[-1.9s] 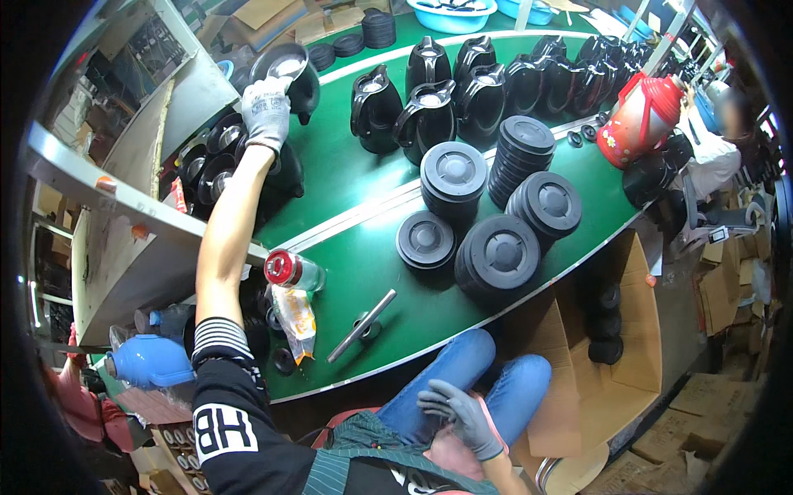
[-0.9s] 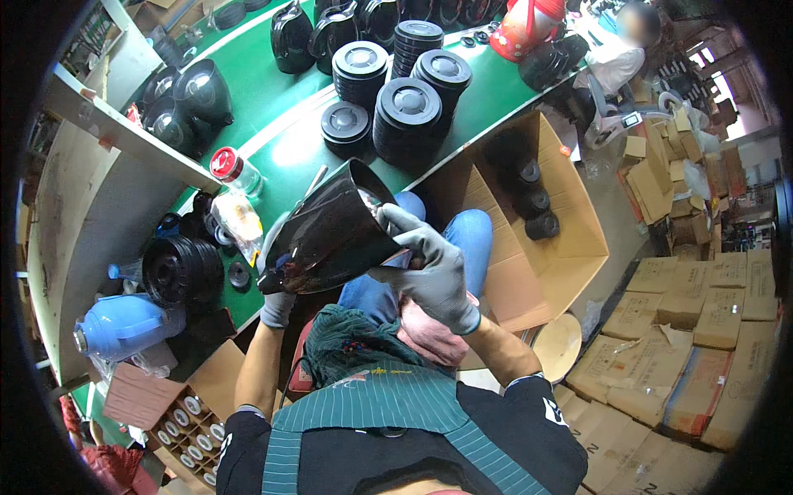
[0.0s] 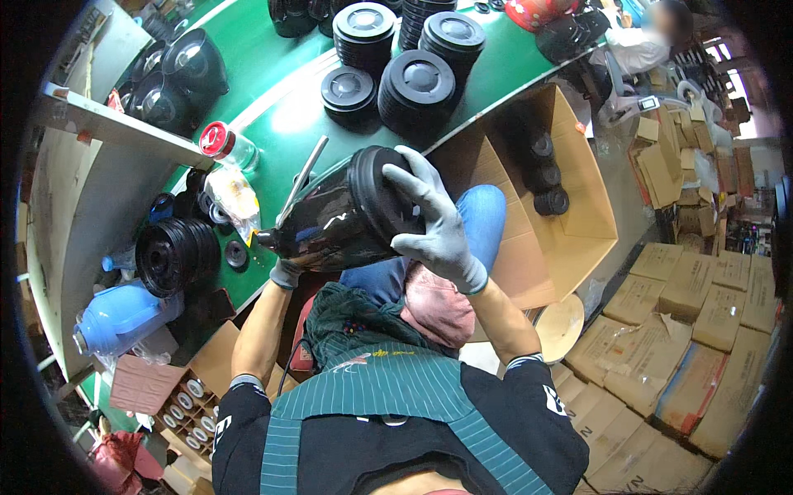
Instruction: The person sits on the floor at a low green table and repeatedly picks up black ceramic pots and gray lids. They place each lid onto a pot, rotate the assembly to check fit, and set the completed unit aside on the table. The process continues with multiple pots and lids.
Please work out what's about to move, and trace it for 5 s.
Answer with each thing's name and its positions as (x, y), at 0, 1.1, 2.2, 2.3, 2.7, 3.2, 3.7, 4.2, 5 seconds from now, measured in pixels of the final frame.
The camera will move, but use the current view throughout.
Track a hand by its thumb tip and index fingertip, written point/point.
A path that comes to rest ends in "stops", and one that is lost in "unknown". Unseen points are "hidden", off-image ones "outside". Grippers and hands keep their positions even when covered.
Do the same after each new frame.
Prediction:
black pot with handle: (335, 220) (391, 277) (451, 274) (453, 278) (432, 305) stops
round dark gray lid: (387, 198) (457, 257) (503, 250) (497, 252) (473, 279) (473, 279) (461, 287) (460, 298) (434, 290)
metal T-handle wrench: (302, 181) (302, 181) (302, 181) (302, 181) (331, 167) (479, 247) (461, 263) (449, 278) (451, 267)
left hand: (332, 231)/(338, 206) (330, 260)/(351, 235) (384, 278)/(389, 244) (379, 293)/(402, 258) (328, 187)/(322, 162) (459, 310)/(462, 238) (507, 339)/(506, 272) (403, 240)/(405, 209) (481, 212)/(464, 243)
right hand: (384, 247)/(384, 170) (463, 204)/(404, 209) (498, 238)/(474, 199) (481, 256)/(467, 209) (482, 234)/(443, 198) (464, 191)/(431, 181) (394, 209)/(366, 201) (487, 242)/(461, 234) (468, 366)/(465, 359)

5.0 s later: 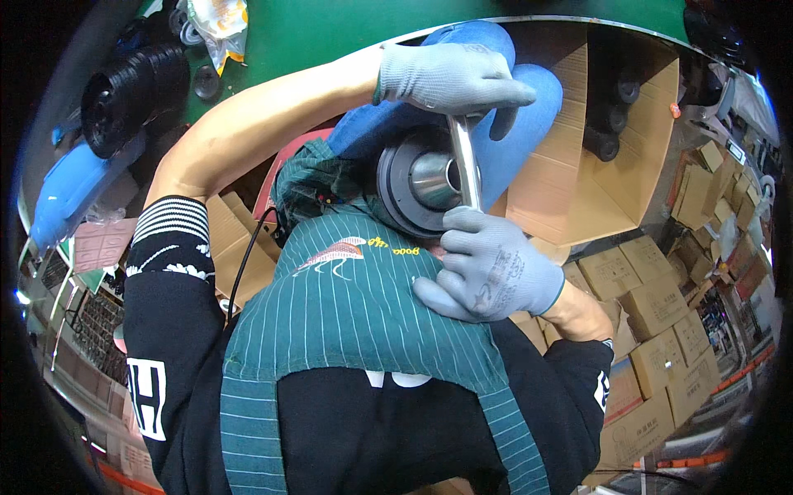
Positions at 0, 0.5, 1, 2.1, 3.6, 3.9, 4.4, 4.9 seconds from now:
round dark gray lid: (424, 182) (460, 203) (431, 198) (371, 123) hidden hidden hidden hidden
metal T-handle wrench: (461, 167) (518, 229) (436, 199) (371, 86) outside stops
pink towel: (437, 211) (437, 211) (437, 211) (437, 211) (437, 211) (437, 211) (444, 177) (498, 184)
left hand: (530, 105)/(488, 129) (576, 198)/(558, 194) (441, 3)/(439, 13) (359, 84)/(336, 70) unknown
right hand: (430, 289)/(429, 280) (392, 304)/(418, 288) (579, 99)/(479, 28) (390, 60)/(394, 51) (486, 70)/(469, 35) (459, 204)/(515, 201) (427, 214)/(483, 217) (514, 237)/(524, 225)

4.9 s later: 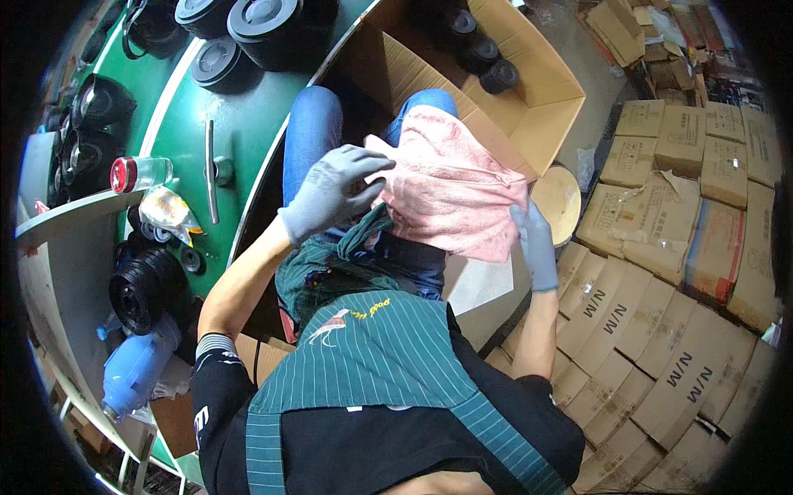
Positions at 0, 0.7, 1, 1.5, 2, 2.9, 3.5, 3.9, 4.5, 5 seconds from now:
black pot with handle: (103, 104) (95, 101) (102, 115) (145, 113) (264, 187) (249, 186) (282, 184) (290, 188) (317, 182) (317, 212)
round dark gray lid: (264, 14) (264, 14) (264, 14) (264, 14) (264, 14) (231, 137) (328, 152) (373, 159) (411, 145) (415, 173)
pink towel: (449, 183) (418, 177) (413, 176) (426, 193) stops
left hand: (380, 188)/(391, 164) (111, 91)/(102, 80) (91, 126)/(87, 109) (84, 203)/(72, 179) (233, 251)/(201, 222) (256, 199)/(249, 169) (277, 214)/(279, 180) (272, 212)/(272, 175) (253, 208)/(242, 165) (260, 222)/(249, 184)
right hand: (509, 210)/(513, 193) (427, 170)/(451, 134) (423, 170)/(443, 131) (188, 168)/(111, 111) (296, 233)/(288, 190) (259, 223)/(216, 114) (348, 247)/(315, 120) (386, 259)/(361, 130) (437, 139)/(396, 121) (406, 141)/(375, 144)

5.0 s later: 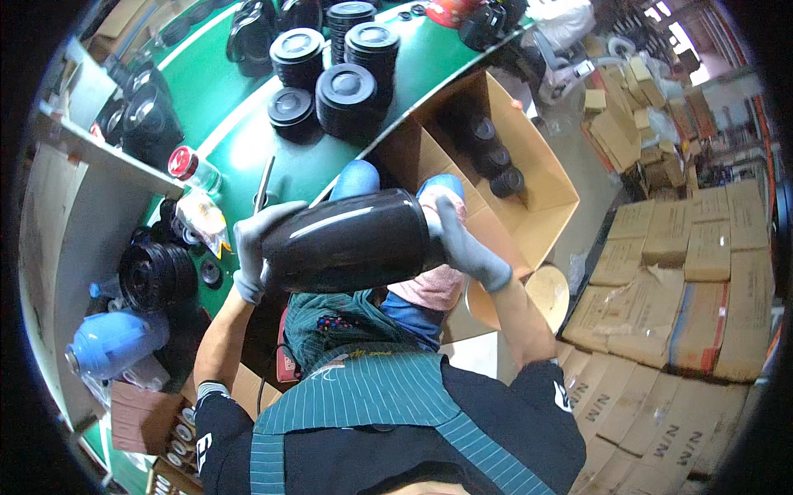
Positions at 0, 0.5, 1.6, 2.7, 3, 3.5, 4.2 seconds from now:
black pot with handle: (347, 241) (333, 245) (377, 232) (374, 280) stops
round dark gray lid: (424, 230) (418, 230) (437, 203) (370, 237) (366, 242) (380, 253) (378, 261)
metal T-handle wrench: (264, 192) (264, 192) (264, 192) (386, 211) (386, 212) (378, 236) (385, 260)
left hand: (302, 235)/(304, 205) (295, 240)/(298, 214) (332, 239)/(329, 213) (435, 272)/(424, 205) (441, 280)/(423, 217) (340, 189)/(355, 188) (402, 166)/(410, 152)
right hand: (422, 202)/(397, 206) (429, 208)/(404, 199) (445, 195)/(422, 169) (378, 169)/(351, 172) (370, 182)/(345, 186) (427, 239)/(401, 241) (401, 173)/(345, 191)

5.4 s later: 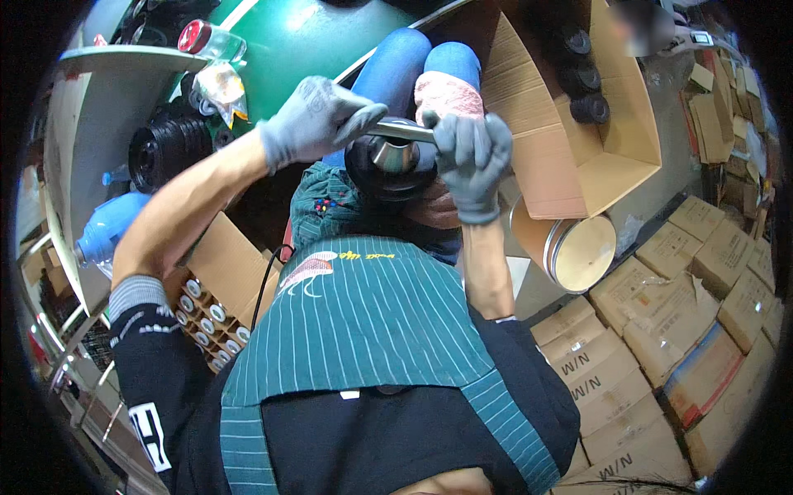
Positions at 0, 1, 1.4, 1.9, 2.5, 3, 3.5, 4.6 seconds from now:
black pot with handle: (390, 179) (405, 88) outside outside outside stops
black pot with handle: hidden outside outside outside outside outside (330, 66) (323, 103)
round dark gray lid: (392, 161) (476, 61) hidden hidden hidden hidden hidden hidden
round dark gray lid: outside outside outside outside outside outside outside (339, 1)
metal T-handle wrench: (396, 135) (285, 41) stops
left hand: (379, 113)/(371, 119) (296, 67)/(277, 61) (260, 48)/(224, 24) outside unknown
right hand: (485, 117)/(484, 161) (454, 124)/(489, 66) (402, 18)/(368, 22) (481, 112)/(514, 95) (473, 104)/(498, 85) (265, 12)/outside (346, 103)/(356, 58) (343, 71)/outside

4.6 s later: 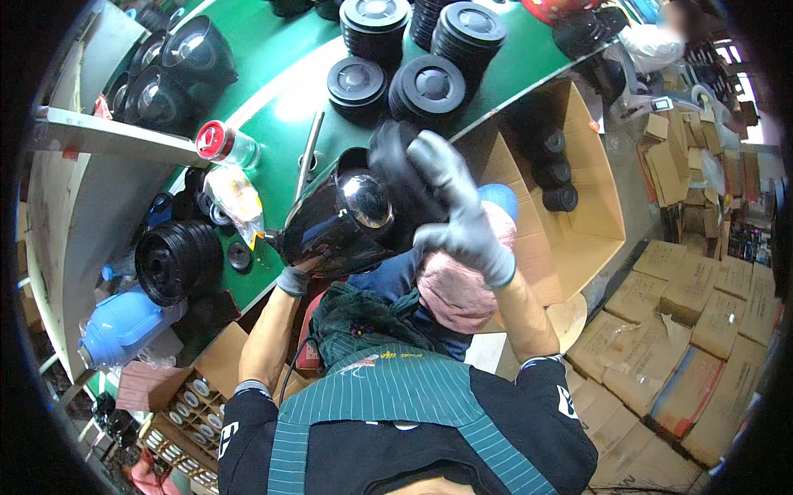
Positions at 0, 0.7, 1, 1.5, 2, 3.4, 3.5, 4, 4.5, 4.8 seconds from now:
black pot with handle: (335, 223) (374, 242) (400, 253) (410, 272) (402, 260) (412, 288) (421, 292) (487, 285) (496, 277) (504, 286)
round dark gray lid: (404, 171) (477, 262) (472, 247) (483, 261) (481, 261) (519, 318) (512, 311) hidden hidden hidden
left hand: (341, 232)/(348, 214) (335, 229)/(341, 210) (346, 255)/(365, 227) (355, 271)/(374, 246) (348, 256)/(357, 225) (365, 272)/(371, 237) (383, 284)/(396, 242) (459, 331)/(488, 272) (467, 320)/(493, 268) (464, 351)/(489, 350)
right hand: (400, 239)/(412, 144) (460, 314)/(466, 223) (468, 256)/(464, 227) (481, 227)/(459, 215) (486, 241)/(469, 202) (527, 316)/(510, 247) (526, 292)/(498, 245) (502, 270)/(508, 242) (473, 280)/(518, 242) (493, 288)/(526, 249)

